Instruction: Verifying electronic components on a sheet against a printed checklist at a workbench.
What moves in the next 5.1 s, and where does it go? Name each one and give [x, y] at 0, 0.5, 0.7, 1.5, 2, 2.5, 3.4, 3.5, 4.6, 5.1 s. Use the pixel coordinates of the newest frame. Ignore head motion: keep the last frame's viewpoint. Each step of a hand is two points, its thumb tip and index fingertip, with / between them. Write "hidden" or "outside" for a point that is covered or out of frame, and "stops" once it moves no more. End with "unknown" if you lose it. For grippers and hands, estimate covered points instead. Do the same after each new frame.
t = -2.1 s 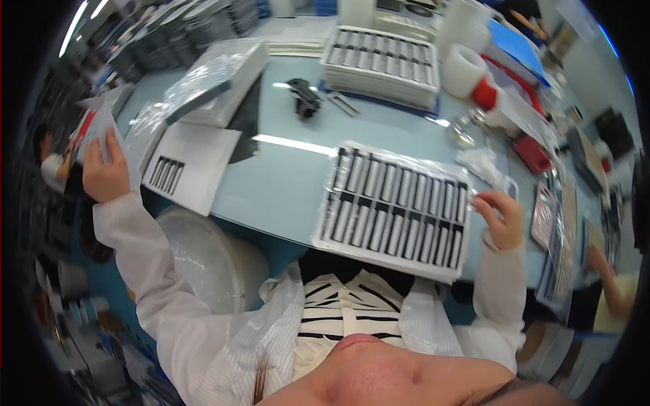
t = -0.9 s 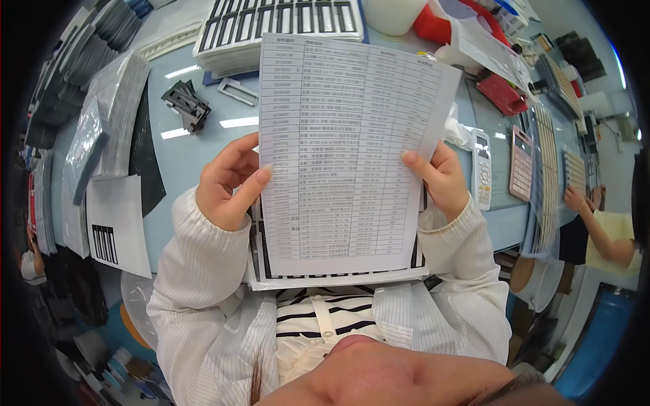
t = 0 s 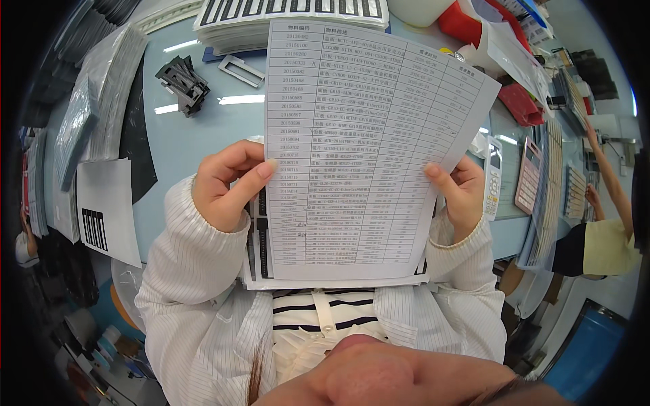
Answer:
printed paper checklist: [354, 155] [351, 156] [343, 165] [346, 171] [350, 171] [346, 170] [349, 174] [349, 174] [349, 174] [346, 168]
right hand: [431, 171]/[428, 153] [426, 173]/[425, 155] [419, 179]/[417, 161] [417, 184]/[412, 166] [429, 174]/[417, 164] [429, 174]/[419, 162] [429, 177]/[417, 165] [429, 177]/[417, 165] [423, 181]/[418, 163] [426, 180]/[422, 158]

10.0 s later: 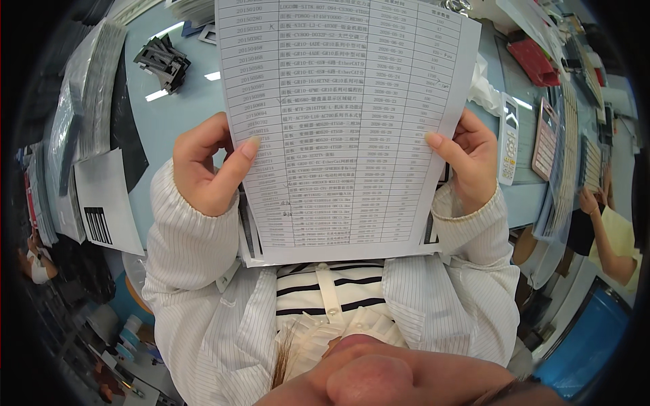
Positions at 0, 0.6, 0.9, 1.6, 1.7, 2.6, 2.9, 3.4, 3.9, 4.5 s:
left hand: [252, 145]/[256, 129] [253, 145]/[256, 131] [253, 145]/[257, 130] [251, 149]/[258, 126] [251, 149]/[258, 126] [253, 144]/[259, 125] [248, 143]/[254, 126] [244, 142]/[251, 123] [243, 143]/[250, 121] [239, 140]/[245, 120]

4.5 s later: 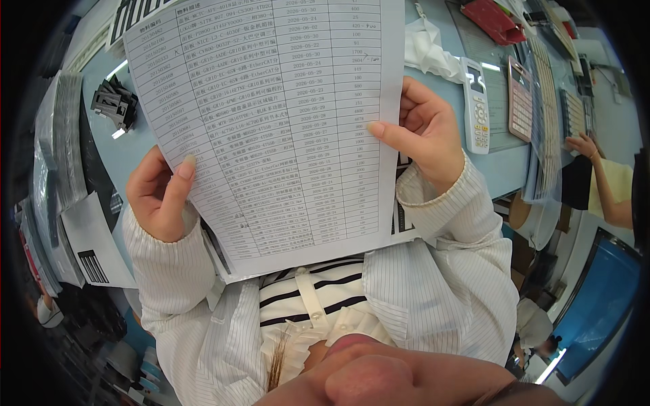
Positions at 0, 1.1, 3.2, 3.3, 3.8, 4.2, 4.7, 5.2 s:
printed paper checklist: [277, 125] [273, 126] [278, 113] [277, 111] [274, 106] stops
right hand: [376, 130]/[372, 85] [375, 129]/[372, 81] [380, 122]/[380, 74] [380, 123]/[382, 74] [380, 119]/[377, 79] [380, 119]/[378, 81] [382, 119]/[380, 81] [383, 117]/[382, 78]

